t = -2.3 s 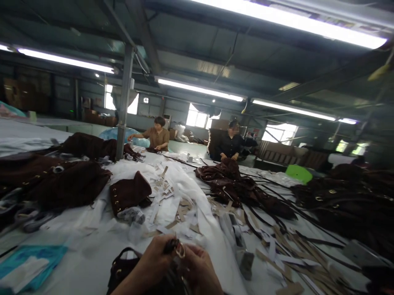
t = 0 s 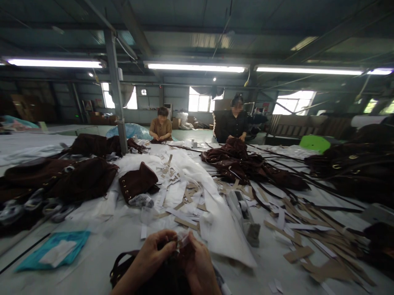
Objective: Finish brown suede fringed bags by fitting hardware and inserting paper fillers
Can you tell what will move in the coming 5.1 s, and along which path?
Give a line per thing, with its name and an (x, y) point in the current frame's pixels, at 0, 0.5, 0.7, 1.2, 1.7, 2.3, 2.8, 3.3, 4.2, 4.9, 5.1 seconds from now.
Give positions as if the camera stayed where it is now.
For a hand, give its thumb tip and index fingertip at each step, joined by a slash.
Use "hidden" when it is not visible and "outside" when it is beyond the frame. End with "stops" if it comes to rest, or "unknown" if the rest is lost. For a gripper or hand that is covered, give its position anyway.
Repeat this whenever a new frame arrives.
brown suede bag with gold-buckle strap: (166, 275) (171, 274) (169, 274) (167, 277) (166, 270) (163, 270) (169, 267) (172, 266) (163, 272) (162, 278) (163, 276)
white translucent wrapping sleeve: (183, 238) (182, 238) (182, 237) (179, 243) (182, 232) (176, 236) (193, 236) (188, 229) (173, 240) (171, 247) (173, 245)
left hand: (177, 242)/(180, 239) (178, 241)/(182, 232) (177, 240)/(179, 240) (176, 242)/(176, 246) (172, 233)/(168, 234) (170, 231)/(168, 235) (166, 229)/(164, 233) (169, 228)/(167, 239) (173, 224)/(168, 233) (172, 230)/(169, 238) (175, 226)/(168, 241)

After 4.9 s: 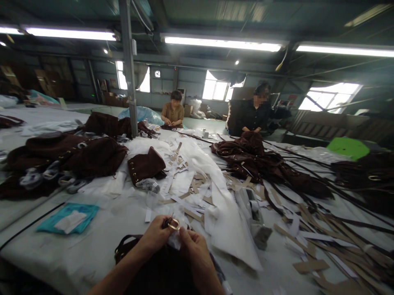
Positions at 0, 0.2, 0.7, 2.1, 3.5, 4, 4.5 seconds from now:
brown suede bag with gold-buckle strap: (164, 269) (165, 268) (164, 270) (168, 266) (150, 259) (150, 252) (163, 251)
white translucent wrapping sleeve: (175, 239) (177, 238) (177, 239) (187, 225) (176, 209) (185, 192) (174, 192)
left hand: (178, 223)/(173, 230) (181, 219)/(172, 232) (182, 224)/(174, 231) (180, 227)/(177, 239) (166, 220)/(169, 205) (156, 213)/(157, 215) (168, 206)/(168, 211)
right hand: (181, 226)/(178, 241) (182, 226)/(178, 236) (186, 227)/(183, 237) (194, 219)/(189, 231) (170, 210)/(174, 208) (181, 194)/(186, 193) (168, 201)/(169, 203)

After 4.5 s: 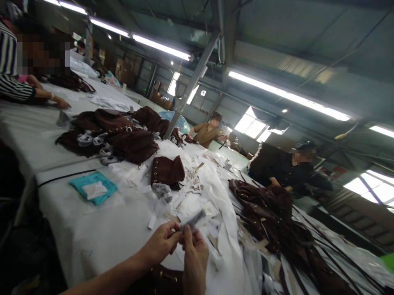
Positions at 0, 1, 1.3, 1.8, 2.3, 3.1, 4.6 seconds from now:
brown suede bag with gold-buckle strap: (163, 280) (161, 283) (161, 282) (154, 280) (158, 281) (148, 284) outside
white translucent wrapping sleeve: (194, 220) (182, 232) (182, 233) (176, 230) (173, 232) (169, 234) (155, 251)
left hand: (184, 231)/(180, 236) (173, 240)/(173, 248) (174, 241)/(175, 248) (172, 233)/(169, 242) (168, 235)/(168, 228) (157, 252)/(162, 246) (153, 271)/(153, 263)
right hand: (186, 226)/(183, 227) (176, 233)/(177, 234) (184, 233)/(188, 229) (178, 238)/(175, 237) (176, 237)/(172, 241) (173, 246)/(170, 248) (159, 269)/(149, 275)

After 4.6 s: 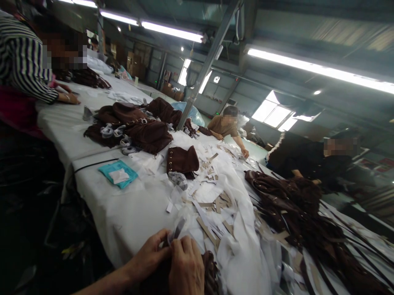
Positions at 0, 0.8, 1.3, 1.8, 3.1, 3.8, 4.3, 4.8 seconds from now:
brown suede bag with gold-buckle strap: (161, 280) (177, 281) (204, 276) (197, 269) (189, 281) (182, 275) (178, 272) (184, 277)
white translucent wrapping sleeve: (176, 231) (181, 249) (201, 253) (203, 241) (218, 258) (210, 246) (205, 233) (210, 240)
left hand: (176, 248)/(175, 242) (174, 252)/(169, 260) unknown
right hand: (180, 247)/(172, 251) (192, 230)/(182, 243) (234, 232)/(227, 235) (261, 244)/(247, 237) (230, 241)/(220, 229) (230, 220)/(222, 221) (218, 218)/(208, 223) (223, 226)/(211, 229)

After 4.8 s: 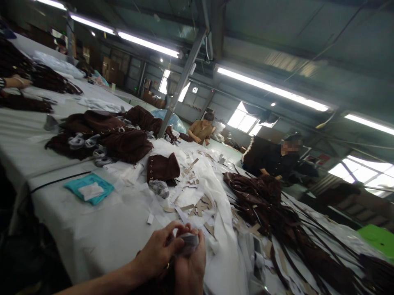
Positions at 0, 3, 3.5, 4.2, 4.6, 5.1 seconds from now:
brown suede bag with gold-buckle strap: (163, 283) outside outside outside (170, 278) (168, 274)
white translucent wrapping sleeve: (188, 241) (186, 268) (180, 264) (181, 255) (167, 238) (166, 234)
right hand: (199, 225)/(189, 230) (198, 269)/(185, 273) (193, 260)/(183, 265) (182, 254)/(177, 255) (195, 232)/(190, 231) (191, 239)/(189, 238)

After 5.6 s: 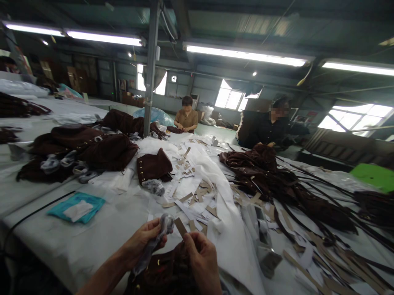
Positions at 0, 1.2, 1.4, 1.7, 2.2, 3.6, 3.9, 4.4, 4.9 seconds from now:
brown suede bag with gold-buckle strap: (166, 275) (158, 292) (158, 294) outside outside outside outside stops
white translucent wrapping sleeve: (161, 230) (176, 248) (171, 255) (169, 256) (173, 246) (176, 252) (168, 256) (171, 257) (174, 252)
small cardboard strip: (181, 228) (179, 237) (175, 237) (174, 235) (170, 238) (178, 242) hidden hidden hidden
left hand: (166, 225)/(168, 225) (175, 245)/(173, 233) (172, 250)/(177, 231) (175, 251)/(182, 238) (177, 243)/(175, 256) (180, 253)/(173, 262) (175, 242)/(168, 250) (176, 233)/(167, 245) (177, 232)/(169, 248)
right hand: (186, 232)/(184, 241) (175, 248)/(170, 242) (177, 247)/(171, 239) (178, 246)/(173, 236) (176, 243)/(172, 251) (185, 247)/(180, 244) (185, 255)/(175, 238) (184, 251)/(177, 243) (182, 249)/(175, 247)

